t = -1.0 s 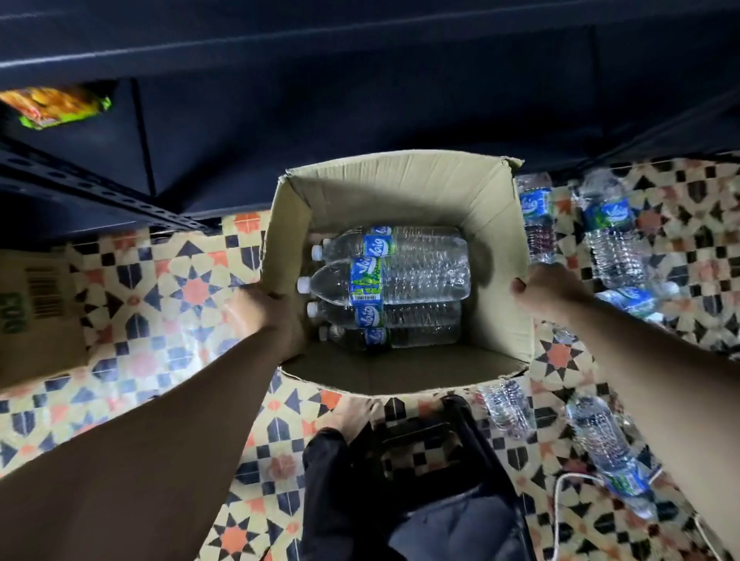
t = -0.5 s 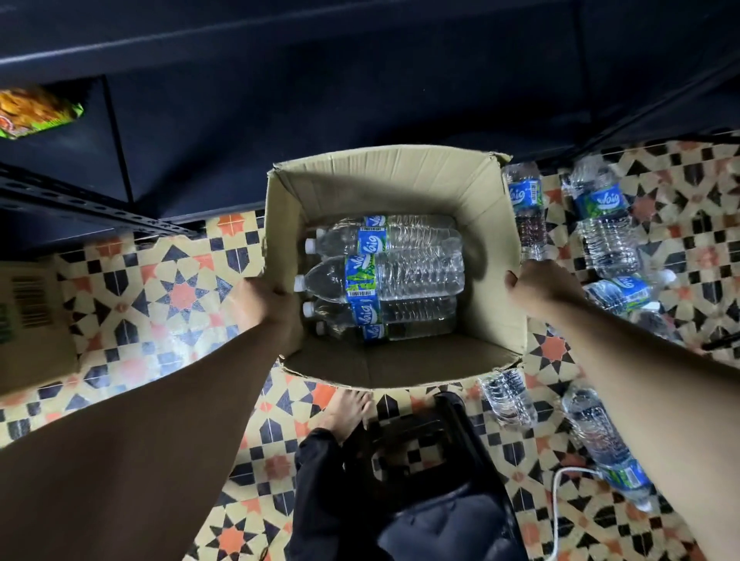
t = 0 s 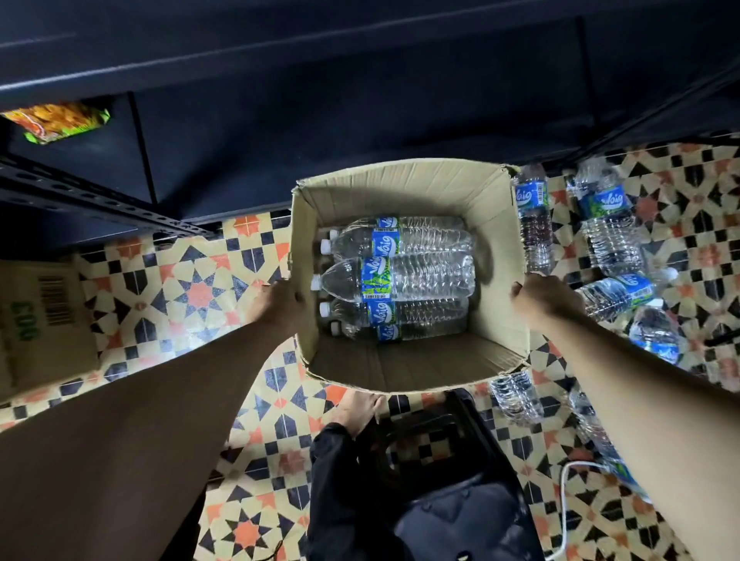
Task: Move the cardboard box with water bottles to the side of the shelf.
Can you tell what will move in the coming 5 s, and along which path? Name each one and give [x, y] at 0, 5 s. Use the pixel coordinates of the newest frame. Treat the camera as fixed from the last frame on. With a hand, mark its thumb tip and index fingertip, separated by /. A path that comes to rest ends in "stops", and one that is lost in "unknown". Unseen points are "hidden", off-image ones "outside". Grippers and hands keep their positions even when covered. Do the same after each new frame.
large rectangular cardboard box: [44, 326] [200, 306]
right hand: [519, 281]/[531, 291] [270, 269]/[288, 276]

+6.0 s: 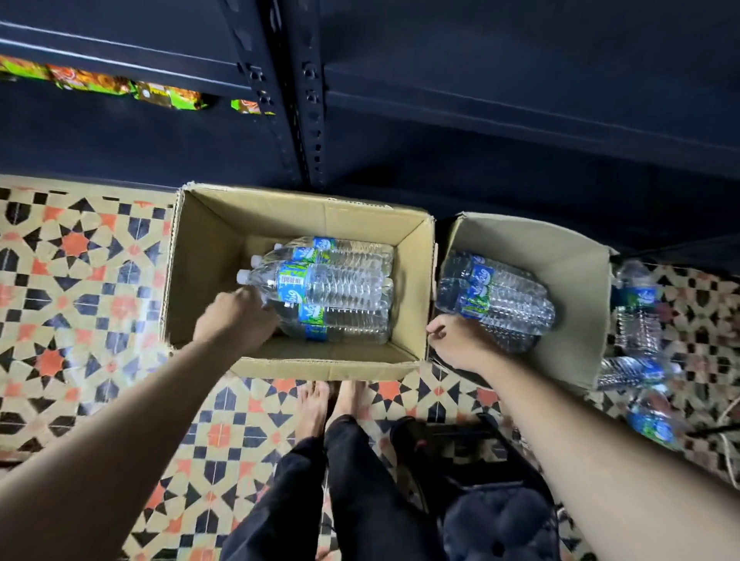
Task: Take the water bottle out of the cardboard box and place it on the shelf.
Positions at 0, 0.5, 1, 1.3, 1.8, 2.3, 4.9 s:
water bottle with blue label: [497, 303] [497, 303] [497, 303] [497, 303] [497, 303] [496, 310] [507, 291]
water bottle with blue label: hidden hidden [478, 330] [478, 330] [478, 330] [478, 330] [461, 317]
left hand: [261, 304]/[254, 311] [376, 329]/[374, 334] [471, 334]/[457, 341] [505, 330]/[492, 340] [479, 331]/[468, 335] [475, 324]/[465, 320] [450, 308]/[446, 316]
right hand: [434, 335]/[425, 331] [483, 351]/[471, 346] [542, 353]/[532, 346] [548, 340]/[537, 333] [516, 330]/[507, 309] [516, 325]/[508, 298] [508, 307]/[526, 258]

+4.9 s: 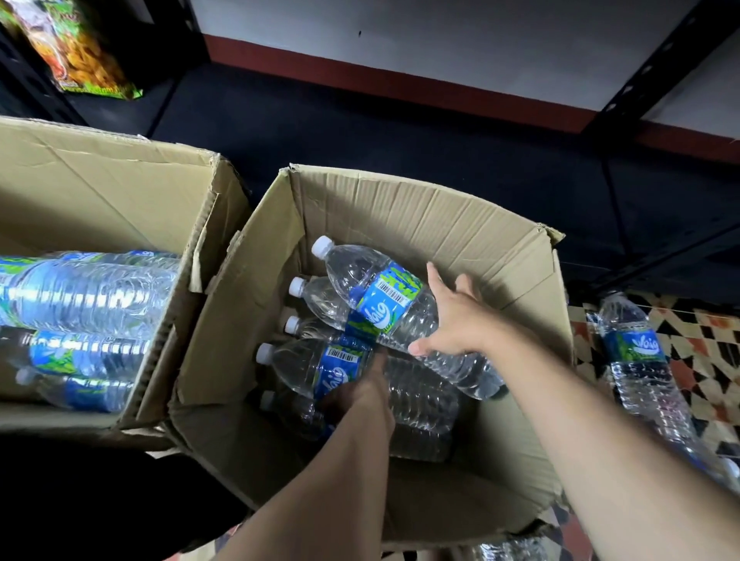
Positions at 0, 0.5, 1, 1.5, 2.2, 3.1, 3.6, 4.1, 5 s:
water bottle with blue label: [407, 318] [411, 308] [439, 313] [729, 200] hidden outside outside outside outside
water bottle with blue label: [361, 376] [369, 377] [379, 378] [467, 195] hidden hidden outside outside outside
right hand: [406, 343]/[433, 265] [396, 347]/[434, 279] [416, 341]/[455, 300] [572, 255]/[674, 201] unknown

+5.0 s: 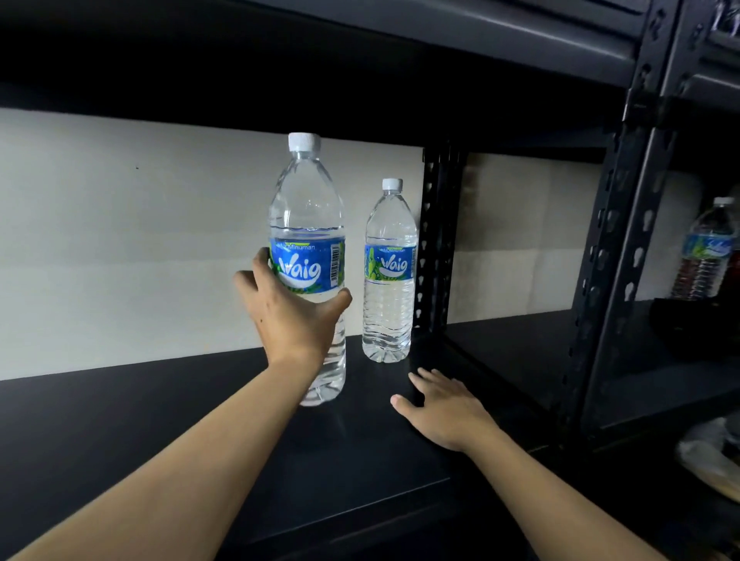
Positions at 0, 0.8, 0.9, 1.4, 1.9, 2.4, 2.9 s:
water bottle with blue label: [308, 272] [308, 289] [308, 288] [309, 276] stops
left hand: [344, 293]/[278, 251] [343, 377]/[284, 343] [343, 380]/[288, 351] [340, 355]/[291, 342] [332, 359]/[293, 345] stops

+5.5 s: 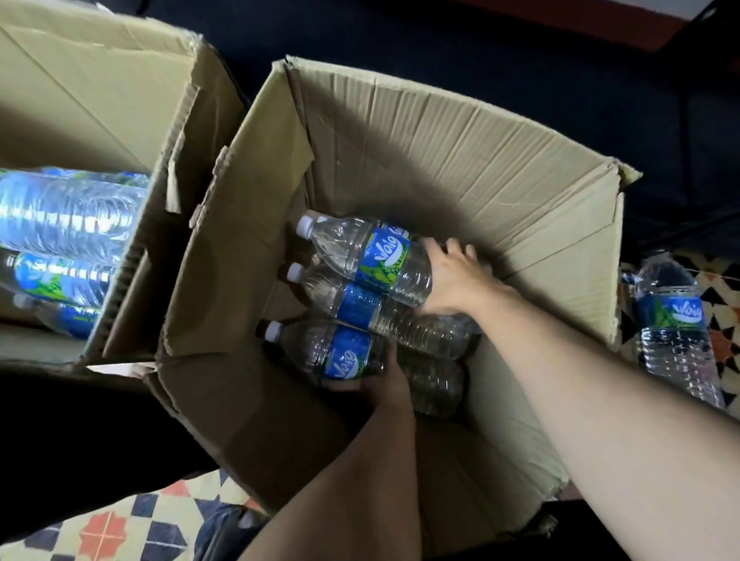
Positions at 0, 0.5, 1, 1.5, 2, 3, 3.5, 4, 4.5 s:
water bottle with blue label: [395, 264] [382, 259] [437, 245] hidden hidden hidden hidden hidden hidden
water bottle with blue label: hidden hidden [390, 323] [423, 67] hidden hidden hidden hidden hidden
right hand: [413, 320]/[425, 244] [398, 303]/[407, 236] [433, 286]/[463, 217] [620, 173]/outside unknown

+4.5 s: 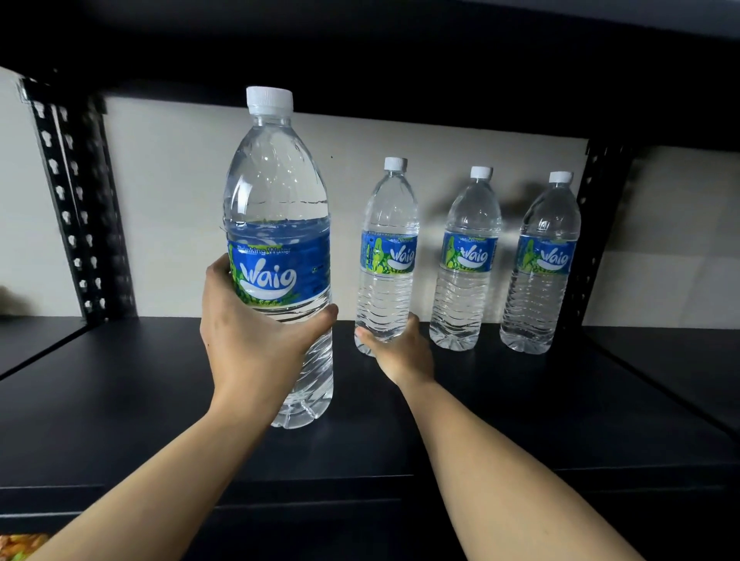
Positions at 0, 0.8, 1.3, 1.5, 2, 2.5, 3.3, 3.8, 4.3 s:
water bottle with blue label: [281, 261] [275, 252] [304, 268] [297, 269] [300, 265] [298, 255] stops
left hand: [333, 308]/[255, 259] [326, 292]/[246, 243] [334, 292]/[276, 252] [331, 293]/[272, 252] [323, 339]/[274, 316] [319, 326]/[272, 313] [316, 345]/[276, 327] [315, 346]/[274, 326] [327, 396]/[289, 357]
right hand: [356, 328]/[401, 319] [372, 365]/[401, 349] [383, 376]/[403, 350] [382, 376]/[403, 351] [381, 375]/[404, 354] [382, 375]/[403, 353] [384, 375]/[403, 352] [383, 376]/[404, 354] [386, 375]/[410, 383]

